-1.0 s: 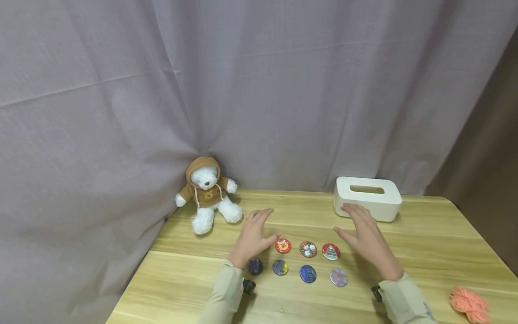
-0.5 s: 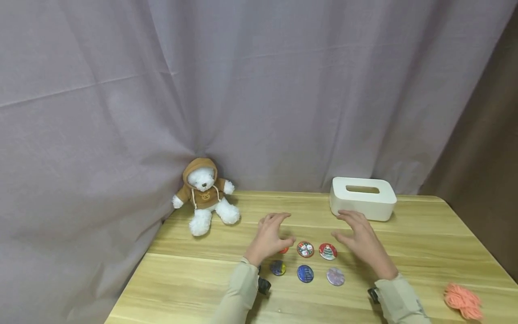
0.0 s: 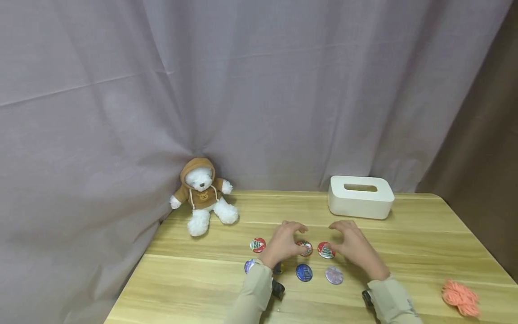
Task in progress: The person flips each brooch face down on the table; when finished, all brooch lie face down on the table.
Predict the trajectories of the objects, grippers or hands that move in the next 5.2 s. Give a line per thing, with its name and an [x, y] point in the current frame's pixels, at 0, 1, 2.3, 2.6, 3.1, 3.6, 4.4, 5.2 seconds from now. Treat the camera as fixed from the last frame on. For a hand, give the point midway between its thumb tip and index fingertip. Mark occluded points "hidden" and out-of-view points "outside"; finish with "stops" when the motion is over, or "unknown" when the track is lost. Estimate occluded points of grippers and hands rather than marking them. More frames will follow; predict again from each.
left hand: [316, 238] [327, 251] [328, 252] [328, 250] [331, 246] [332, 244] [332, 248] [332, 250]
right hand: [337, 235] [339, 252] stops

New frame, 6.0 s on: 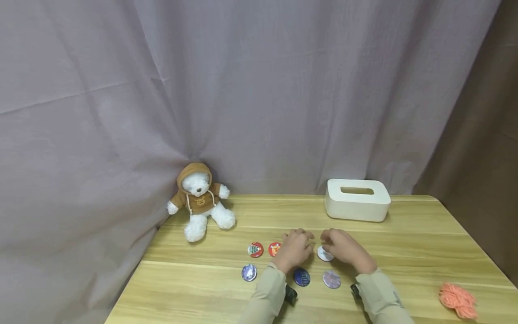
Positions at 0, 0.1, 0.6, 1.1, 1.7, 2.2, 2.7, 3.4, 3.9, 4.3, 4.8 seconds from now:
left hand: [321, 241] [319, 241] [308, 245] [307, 249] [305, 255] [305, 255] [305, 250] [306, 245] [305, 246] stops
right hand: [330, 243] [327, 243] [319, 248] [316, 253] stops

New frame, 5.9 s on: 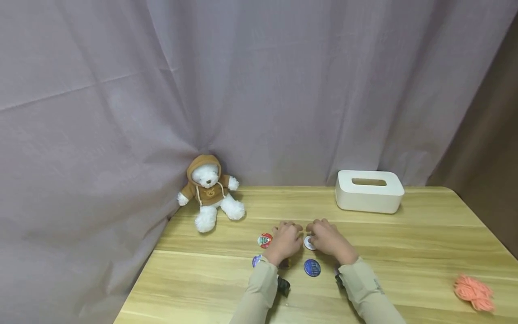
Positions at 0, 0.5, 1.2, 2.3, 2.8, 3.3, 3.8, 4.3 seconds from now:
left hand: [310, 233] [297, 236] [289, 243] [289, 242] [290, 237] stops
right hand: [316, 235] [304, 235] [302, 243] [303, 241] [302, 239] stops

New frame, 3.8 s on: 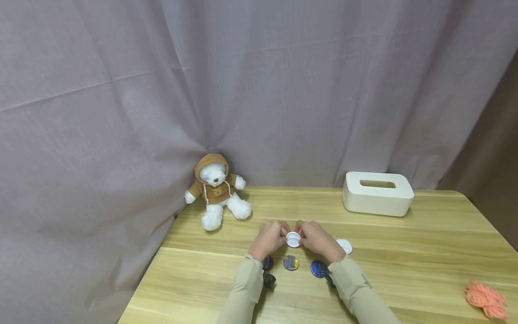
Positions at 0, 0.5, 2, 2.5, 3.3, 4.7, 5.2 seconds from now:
left hand: [297, 235] [297, 238] [289, 235] [276, 234] [273, 242] [275, 235] [277, 235]
right hand: [306, 237] [308, 238] [299, 235] [288, 237] [286, 241] [287, 234] [287, 234]

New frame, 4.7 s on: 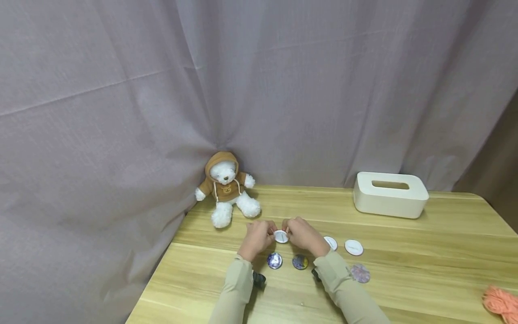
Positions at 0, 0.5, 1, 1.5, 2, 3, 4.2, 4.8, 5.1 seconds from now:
left hand: [284, 234] [286, 234] [286, 235] [287, 237] [286, 239] [283, 235] [277, 259] stops
right hand: [296, 233] [296, 233] [295, 235] [295, 236] [296, 238] [290, 238] [288, 261] stops

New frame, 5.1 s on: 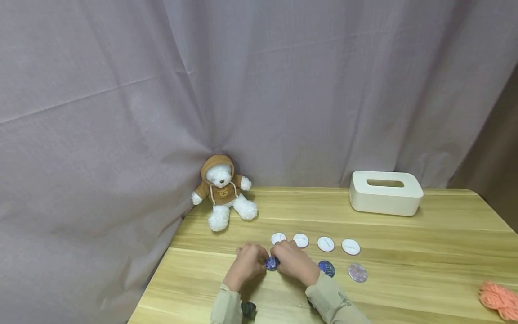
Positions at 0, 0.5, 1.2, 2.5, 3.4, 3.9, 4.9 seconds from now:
left hand: [275, 264] [276, 261] [277, 255] [278, 260] [281, 253] [298, 256] [300, 266]
right hand: [287, 262] [288, 262] [285, 253] [288, 255] [292, 253] [305, 254] [314, 263]

